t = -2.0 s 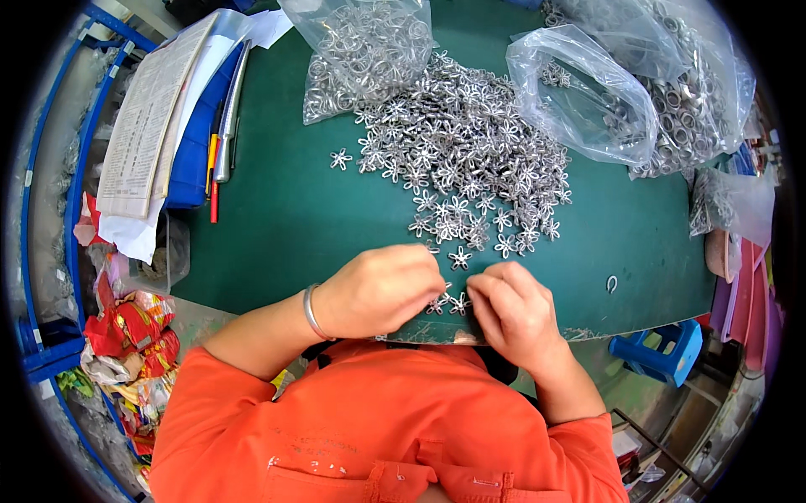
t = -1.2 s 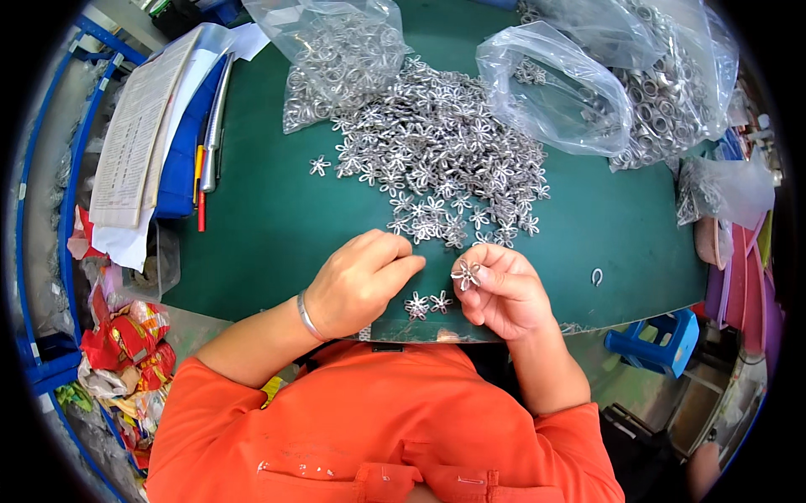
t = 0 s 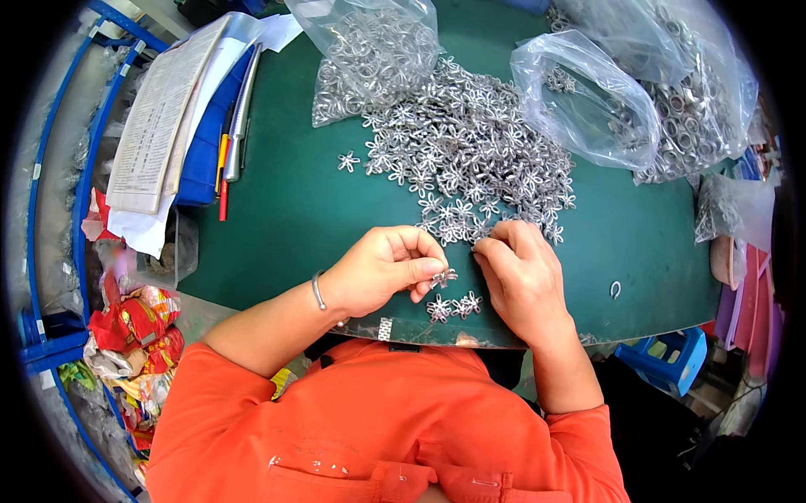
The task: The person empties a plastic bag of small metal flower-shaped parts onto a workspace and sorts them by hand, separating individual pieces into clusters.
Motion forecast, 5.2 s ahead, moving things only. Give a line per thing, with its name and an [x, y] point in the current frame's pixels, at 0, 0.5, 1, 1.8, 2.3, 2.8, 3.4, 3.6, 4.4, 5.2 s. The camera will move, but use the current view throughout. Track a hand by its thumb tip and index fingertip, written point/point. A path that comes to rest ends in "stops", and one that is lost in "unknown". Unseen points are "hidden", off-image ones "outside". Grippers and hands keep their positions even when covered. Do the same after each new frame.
silver metal flower: [443, 277] [449, 308] [446, 302] [446, 302] hidden hidden hidden hidden hidden hidden
silver metal flower: hidden [487, 246] [478, 251] [523, 262] hidden hidden hidden hidden hidden hidden
silver metal flower: hidden hidden [429, 218] [447, 241] [449, 276] [446, 281] [442, 288] [442, 288] [442, 288] hidden
silver metal flower: hidden hidden hidden hidden hidden hidden [484, 245] [488, 241] [490, 280] [495, 276]
left hand: [439, 264]/[442, 267] [441, 297]/[448, 295] [416, 231]/[426, 214] [430, 251]/[430, 242] [423, 272]/[427, 271] [398, 239]/[412, 220] [436, 245]/[440, 239] [440, 240]/[445, 228] [447, 239]/[448, 239] [452, 294]/[458, 289]
right hand: [486, 258]/[488, 251] [491, 254]/[496, 247] [487, 259]/[492, 251] [534, 246]/[520, 243] [474, 263]/[473, 251] [447, 261]/[456, 256] [486, 256]/[490, 237] [493, 253]/[498, 238] [509, 292]/[506, 280] [502, 308]/[501, 296]

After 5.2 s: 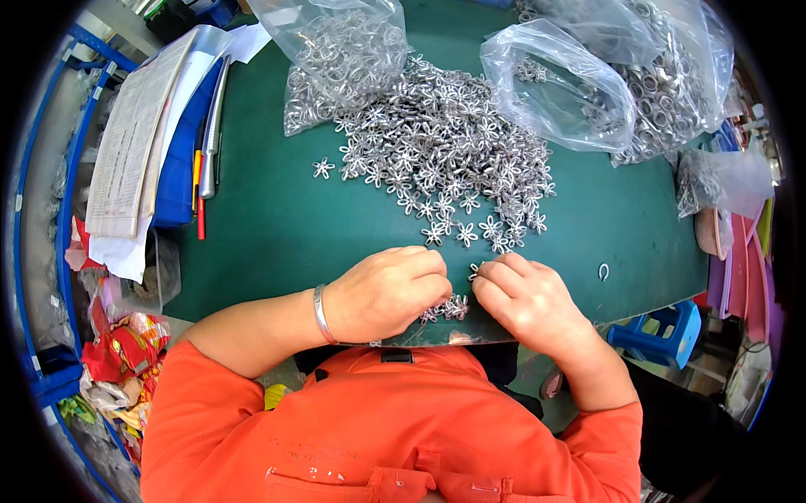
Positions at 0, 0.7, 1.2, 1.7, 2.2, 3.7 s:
silver metal flower: [476, 270] [485, 267] [452, 301] [454, 303] [454, 303] hidden
silver metal flower: [433, 233] [434, 215] [431, 243] [440, 264] [443, 284] hidden
silver metal flower: [466, 234] [466, 234] [466, 234] [473, 270] [479, 268] hidden
left hand: [435, 293]/[440, 288] [412, 228]/[423, 214] [420, 239]/[429, 228] [422, 263]/[436, 258] [420, 288]/[433, 286] [433, 244]/[430, 261]
right hand: [486, 302]/[485, 289] [495, 262]/[491, 253] [466, 291]/[468, 281] [484, 266]/[484, 259] [493, 281]/[485, 270] [492, 289]/[490, 264]

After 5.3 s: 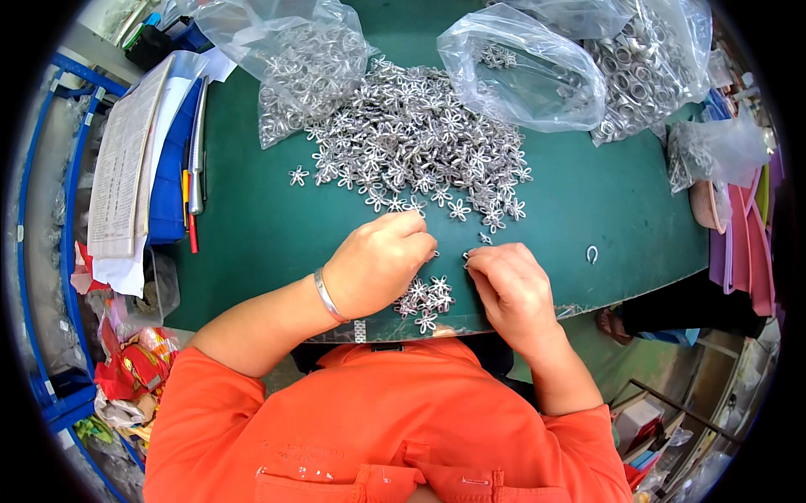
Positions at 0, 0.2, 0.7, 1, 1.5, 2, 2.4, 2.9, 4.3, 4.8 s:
silver metal flower: [467, 258] [467, 258] [476, 259] [470, 268] [467, 276] [471, 271] [492, 280] hidden hidden hidden
silver metal flower: [458, 209] [458, 209] [458, 209] [458, 209] [458, 209] [458, 209] [449, 222] [436, 239] [431, 232] [427, 232]
silver metal flower: hidden hidden hidden hidden hidden hidden hidden hidden [484, 227] [496, 242]
left hand: [424, 254]/[430, 247] [434, 251]/[434, 246] [431, 233]/[435, 240] [428, 234]/[434, 241] [428, 260]/[427, 260] [427, 241]/[432, 233] [452, 220]/[468, 205] [429, 254]/[425, 245] [425, 221]/[430, 227] [416, 216]/[427, 226]
right hand: [482, 270]/[480, 261] [484, 277]/[474, 264] [488, 269]/[483, 260] [477, 273]/[476, 258] [487, 268]/[486, 252] [473, 283]/[473, 261] [507, 277]/[500, 265] [483, 245]/[488, 236] [491, 234]/[494, 228] [509, 237]/[495, 236]

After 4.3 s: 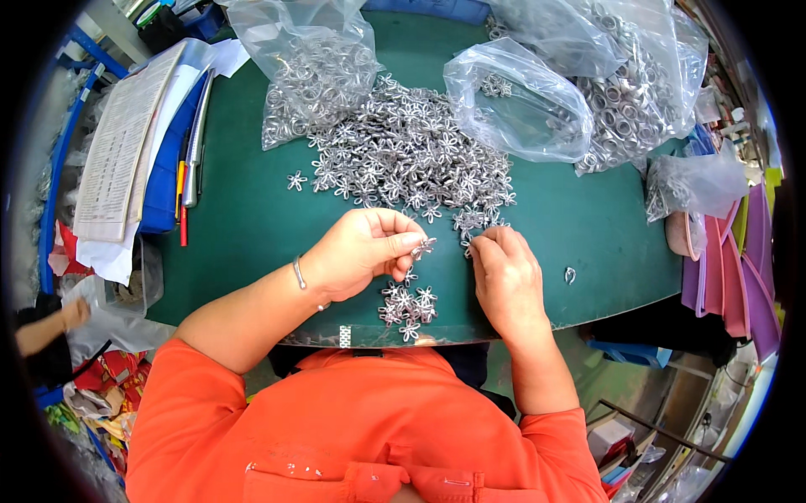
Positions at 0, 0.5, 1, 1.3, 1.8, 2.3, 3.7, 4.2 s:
silver metal flower: [422, 246] [419, 246] [414, 283] hidden hidden hidden hidden hidden
silver metal flower: [470, 245] [482, 260] [433, 283] hidden hidden hidden hidden hidden
silver metal flower: hidden hidden [475, 250] [475, 250] [474, 265] [471, 266] hidden hidden
silver metal flower: hidden hidden [406, 221] [408, 220] [409, 248] [416, 247] hidden hidden
left hand: [417, 235]/[421, 242] [410, 231]/[419, 240] [405, 279]/[407, 278] [400, 249]/[404, 239] [411, 256]/[416, 243] [414, 252]/[416, 244] [386, 231]/[392, 217] [382, 232]/[388, 222]
right hand: [475, 252]/[478, 247] [493, 256]/[481, 254] [440, 289]/[444, 283] [466, 264]/[471, 256] [490, 259]/[490, 253] [486, 278]/[483, 270] [468, 247]/[471, 240] [471, 254]/[472, 249]

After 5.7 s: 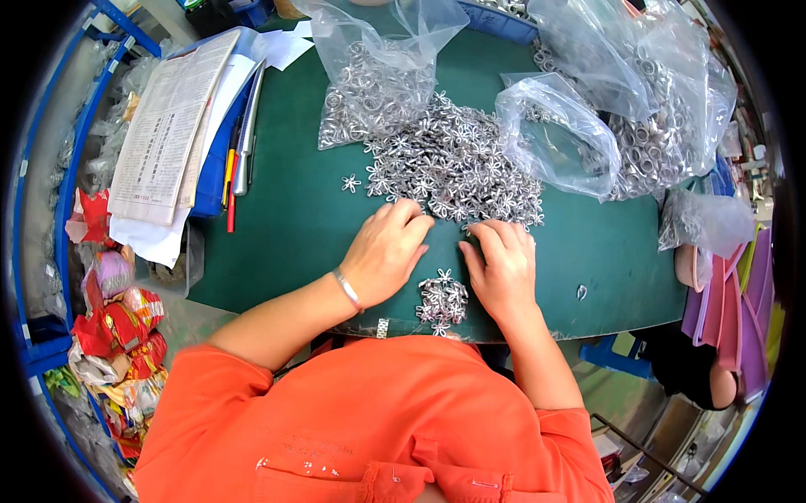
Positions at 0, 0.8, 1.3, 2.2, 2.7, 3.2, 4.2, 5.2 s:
silver metal flower: hidden [417, 260] [436, 268] hidden hidden hidden hidden hidden
silver metal flower: [469, 230] [461, 252] [468, 272] hidden hidden hidden hidden hidden
silver metal flower: hidden [405, 212] [405, 212] [408, 231] [409, 241] [412, 242] [438, 280] hidden
silver metal flower: hidden hidden hidden [478, 256] [482, 257] [471, 264] [458, 286] hidden
left hand: [423, 236]/[427, 229] [409, 258]/[414, 251] [424, 257]/[434, 263] [403, 220]/[409, 205] [406, 230]/[408, 221] [409, 240]/[406, 238] [423, 281]/[424, 279] [410, 243]/[417, 239]
right hand: [475, 242]/[477, 231] [466, 257]/[468, 253] [476, 265]/[465, 260] [485, 257]/[486, 248] [486, 263]/[489, 257] [478, 265]/[477, 264] [471, 280]/[473, 276] [491, 257]/[495, 251]

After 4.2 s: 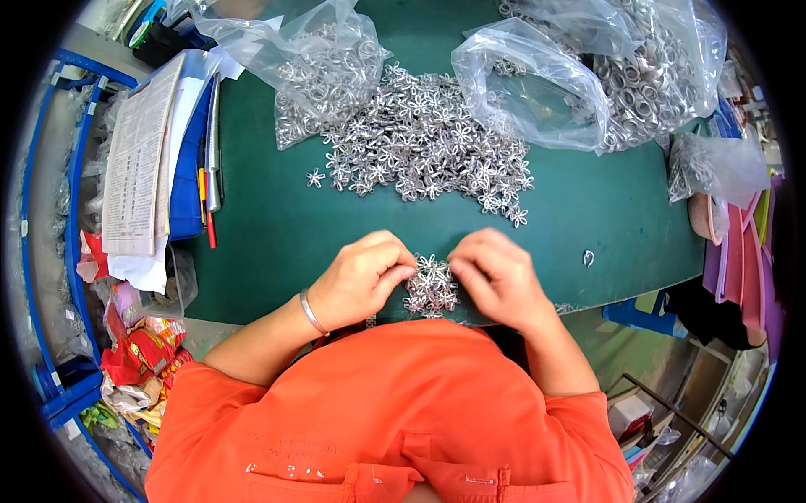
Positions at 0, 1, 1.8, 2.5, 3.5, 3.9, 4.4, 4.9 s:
silver metal flower: hidden [410, 232] [415, 239] [411, 244] [418, 234] [423, 240] [427, 246] [430, 253]
silver metal flower: hidden [466, 237] [455, 251] [458, 271] [458, 272] [458, 272] hidden hidden
silver metal flower: hidden [489, 206] [489, 206] [489, 206] [471, 216] [465, 229] [467, 245] [470, 250]
left hand: [407, 267]/[407, 265] [389, 228]/[395, 224] [412, 230]/[416, 230] [410, 244]/[414, 231] [410, 232]/[414, 229] [411, 232]/[424, 233] [412, 235]/[426, 237] [415, 240]/[429, 242]
right hand: [458, 260]/[460, 256] [480, 232]/[482, 224] [467, 245]/[457, 243] [475, 262]/[476, 260] [480, 220]/[482, 215] [469, 229]/[467, 226] [479, 240]/[465, 238] [481, 244]/[468, 241]

